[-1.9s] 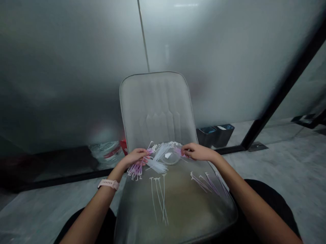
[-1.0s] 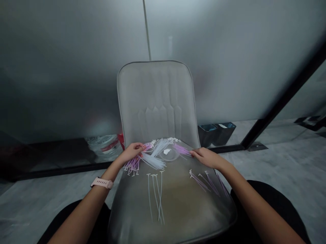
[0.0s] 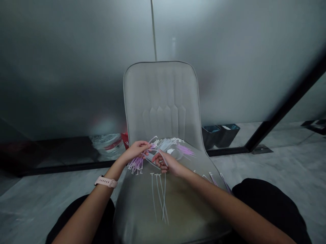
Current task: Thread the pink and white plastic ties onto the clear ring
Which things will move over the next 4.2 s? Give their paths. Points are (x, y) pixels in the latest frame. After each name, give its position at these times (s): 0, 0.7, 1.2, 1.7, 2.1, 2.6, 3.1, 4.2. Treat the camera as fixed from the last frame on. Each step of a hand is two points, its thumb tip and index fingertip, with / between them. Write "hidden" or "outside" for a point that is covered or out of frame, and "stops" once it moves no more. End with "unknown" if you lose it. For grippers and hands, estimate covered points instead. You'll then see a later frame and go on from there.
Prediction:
clear ring strung with pink and white ties: (159, 149) (159, 150) (161, 154) (161, 153) (160, 151) (158, 153) (160, 151) (154, 137)
pale pink plastic tie: hidden hidden hidden hidden hidden hidden (167, 139) (174, 126)
left hand: (153, 146)/(151, 148) (146, 147)/(146, 147) (139, 144)/(140, 144) (141, 158)/(140, 157) (139, 154)/(139, 157) (140, 152)/(140, 155) (155, 142)/(154, 148) (172, 126)/(171, 133)
right hand: (159, 148)/(152, 163) (159, 168)/(153, 159) (177, 178)/(174, 177) (177, 180)/(173, 180) (151, 151)/(147, 151) (143, 152)/(141, 152) (165, 136)/(167, 136) (175, 124)/(174, 129)

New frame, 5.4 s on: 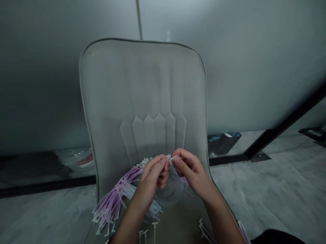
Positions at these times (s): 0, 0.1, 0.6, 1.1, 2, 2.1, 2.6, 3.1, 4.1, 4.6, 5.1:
pale pink plastic tie: (172, 159) (171, 159) (170, 162) (170, 163) (169, 163) (169, 164) (170, 164) (169, 166) (172, 166) (171, 165) (169, 168)
left hand: (169, 159)/(164, 172) (169, 160)/(164, 173) (169, 162)/(163, 175) (169, 161)/(163, 175) (171, 160)/(164, 174) (170, 160)/(165, 174) (170, 161)/(167, 175) (168, 163)/(167, 176) (171, 164)/(169, 179) (167, 165)/(161, 178) (167, 166)/(161, 179)
right hand: (173, 157)/(173, 164) (174, 156)/(174, 165) (172, 158)/(173, 168) (171, 159)/(173, 169) (170, 159)/(171, 169) (169, 159)/(171, 169) (171, 161)/(172, 171) stops

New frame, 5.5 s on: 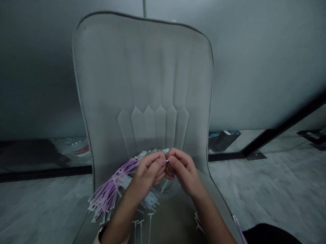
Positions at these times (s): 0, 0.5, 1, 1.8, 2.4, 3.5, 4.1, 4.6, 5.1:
left hand: (167, 157)/(160, 170) (166, 158)/(162, 172) (168, 157)/(165, 172) (170, 157)/(167, 172) (167, 158)/(162, 171) (168, 156)/(167, 168) (169, 157)/(167, 170) (167, 157)/(163, 170) (168, 157)/(166, 169)

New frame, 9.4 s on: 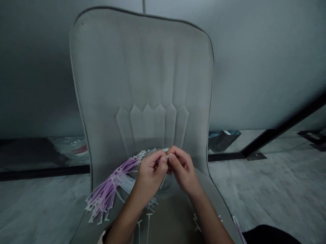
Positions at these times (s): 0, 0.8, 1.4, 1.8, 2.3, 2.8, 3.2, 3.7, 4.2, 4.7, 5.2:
pale pink plastic tie: (167, 157) (169, 154) (163, 149) (163, 151) (170, 145) (165, 148) (167, 149) stops
left hand: (168, 157)/(166, 169) (159, 150)/(153, 162) (156, 150)/(150, 162) (163, 150)/(155, 161) (168, 144)/(161, 152) (162, 147)/(159, 159) (163, 147)/(159, 160) (163, 148)/(161, 161) (164, 148)/(164, 162) (166, 144)/(162, 159) (169, 147)/(162, 160)
right hand: (168, 154)/(169, 165) (170, 152)/(170, 162) (165, 143)/(168, 158) (167, 142)/(167, 157) (175, 140)/(174, 154) (170, 141)/(169, 156) (170, 142)/(169, 156) (170, 142)/(168, 157) (172, 143)/(169, 156) (171, 143)/(168, 158) (172, 143)/(171, 157)

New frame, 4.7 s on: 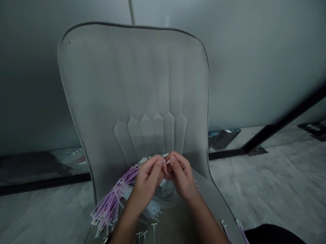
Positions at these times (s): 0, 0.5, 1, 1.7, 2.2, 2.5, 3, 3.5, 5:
right hand: (171, 156)/(169, 170) (171, 156)/(171, 169) (169, 156)/(170, 169) (169, 156)/(170, 169) (171, 156)/(169, 168) (169, 157)/(169, 169) (169, 156)/(169, 168) (168, 155)/(169, 168) (164, 159)/(166, 173)

